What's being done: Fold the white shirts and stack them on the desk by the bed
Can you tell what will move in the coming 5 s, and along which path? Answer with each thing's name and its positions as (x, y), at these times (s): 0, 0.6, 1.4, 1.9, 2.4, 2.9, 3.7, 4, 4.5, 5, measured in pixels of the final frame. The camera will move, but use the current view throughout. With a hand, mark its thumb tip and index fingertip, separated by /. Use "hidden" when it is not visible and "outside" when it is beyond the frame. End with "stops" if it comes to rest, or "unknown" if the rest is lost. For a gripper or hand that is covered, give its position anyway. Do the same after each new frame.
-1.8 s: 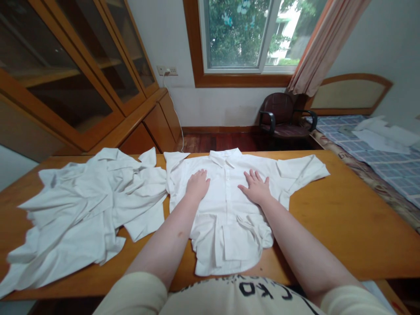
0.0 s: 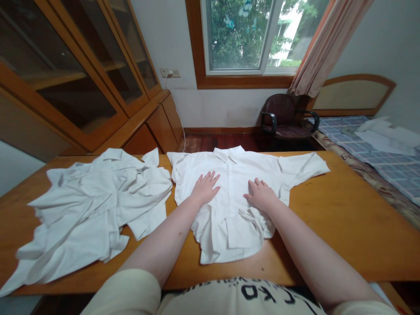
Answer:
white button-up shirt: (230, 199) (229, 187) (228, 182) (229, 182) (232, 183) (232, 187) (232, 192) (231, 193) (232, 193) (234, 200)

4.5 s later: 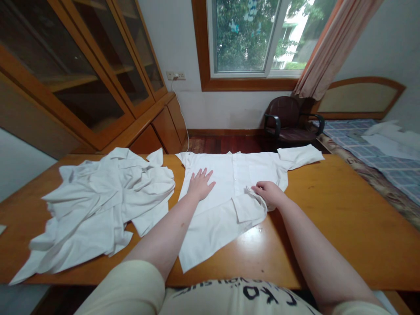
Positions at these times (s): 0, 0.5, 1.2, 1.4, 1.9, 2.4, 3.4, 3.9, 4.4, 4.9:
white button-up shirt: (234, 194) (236, 201) (236, 207) (236, 207) (236, 207) (238, 209) (236, 208) (237, 208) (237, 211) (237, 213)
left hand: (214, 182)/(212, 171) (214, 182)/(212, 171) (214, 182)/(212, 171) (214, 182)/(212, 171) (214, 182)/(212, 171) (204, 179)/(208, 179) (212, 181)/(208, 176) (215, 179)/(210, 168) unknown
right hand: (252, 187)/(257, 194) (273, 200)/(281, 212) (244, 236)/(236, 232) (243, 218)/(238, 214) (256, 199)/(258, 186) (262, 201)/(265, 188) (247, 173)/(254, 164) (243, 177)/(252, 165) unknown

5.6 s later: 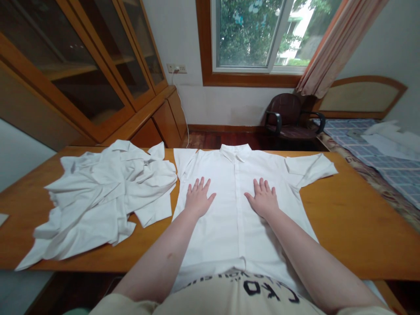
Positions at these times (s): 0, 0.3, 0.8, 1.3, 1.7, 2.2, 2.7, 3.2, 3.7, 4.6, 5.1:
right hand: (247, 192)/(256, 180) (247, 196)/(256, 183) (243, 186)/(250, 174) (242, 186)/(249, 174) unknown

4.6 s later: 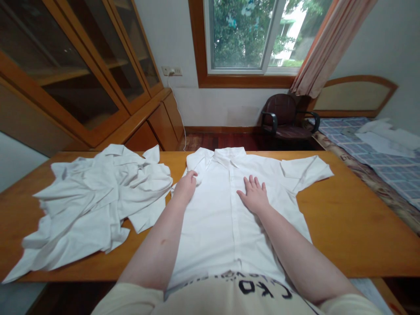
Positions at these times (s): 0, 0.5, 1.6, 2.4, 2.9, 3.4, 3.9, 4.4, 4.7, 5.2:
white button-up shirt: (234, 212) (234, 212) (234, 212) (235, 211) (244, 210) (246, 209) stops
left hand: (192, 178)/(197, 175) (215, 177)/(210, 166) (214, 195)/(219, 193) (182, 178)/(183, 176) (179, 175)/(179, 174) (193, 178)/(192, 179) (190, 176)/(190, 178) (190, 177)/(190, 177) (196, 177)/(196, 175) (200, 181)/(201, 174)

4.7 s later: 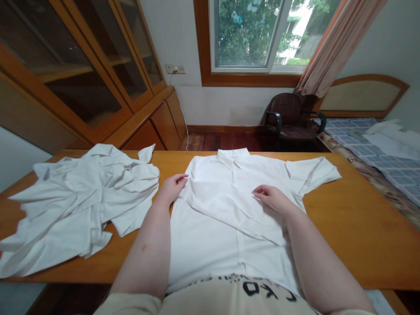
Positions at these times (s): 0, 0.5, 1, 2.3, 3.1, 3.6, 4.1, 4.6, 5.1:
left hand: (186, 179)/(187, 177) (190, 184)/(192, 176) (193, 182)/(190, 173) (194, 169)/(187, 162) (195, 168)/(196, 160) (195, 166)/(196, 160) (177, 195)/(177, 187) (178, 194)/(182, 191) (174, 195)/(178, 192)
right hand: (254, 195)/(254, 195) (263, 219)/(268, 217) (295, 216)/(287, 216) (257, 205)/(255, 207) (262, 211)/(268, 204) (264, 212)/(268, 204) (270, 216)/(280, 216) (281, 227)/(282, 229) (282, 223)/(288, 226)

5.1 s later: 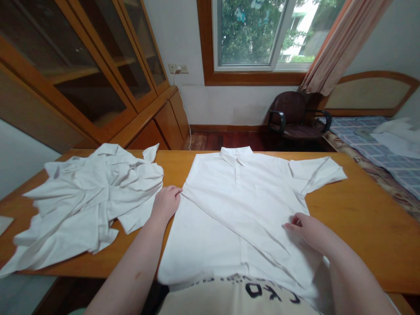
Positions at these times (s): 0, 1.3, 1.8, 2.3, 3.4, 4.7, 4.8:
white button-up shirt: (241, 214) (240, 214) (240, 214) (240, 215) (232, 210) stops
left hand: (177, 194)/(182, 191) (207, 184)/(201, 172) (209, 186)/(203, 172) (209, 185)/(205, 172) (228, 188)/(232, 181) (232, 198)/(233, 200) (231, 198)/(232, 200)
right hand: (286, 224)/(292, 227) (251, 241)/(249, 208) (260, 248)/(258, 215) (273, 238)/(269, 232) (248, 214)/(247, 195) (262, 218)/(256, 217) (260, 219)/(258, 220)

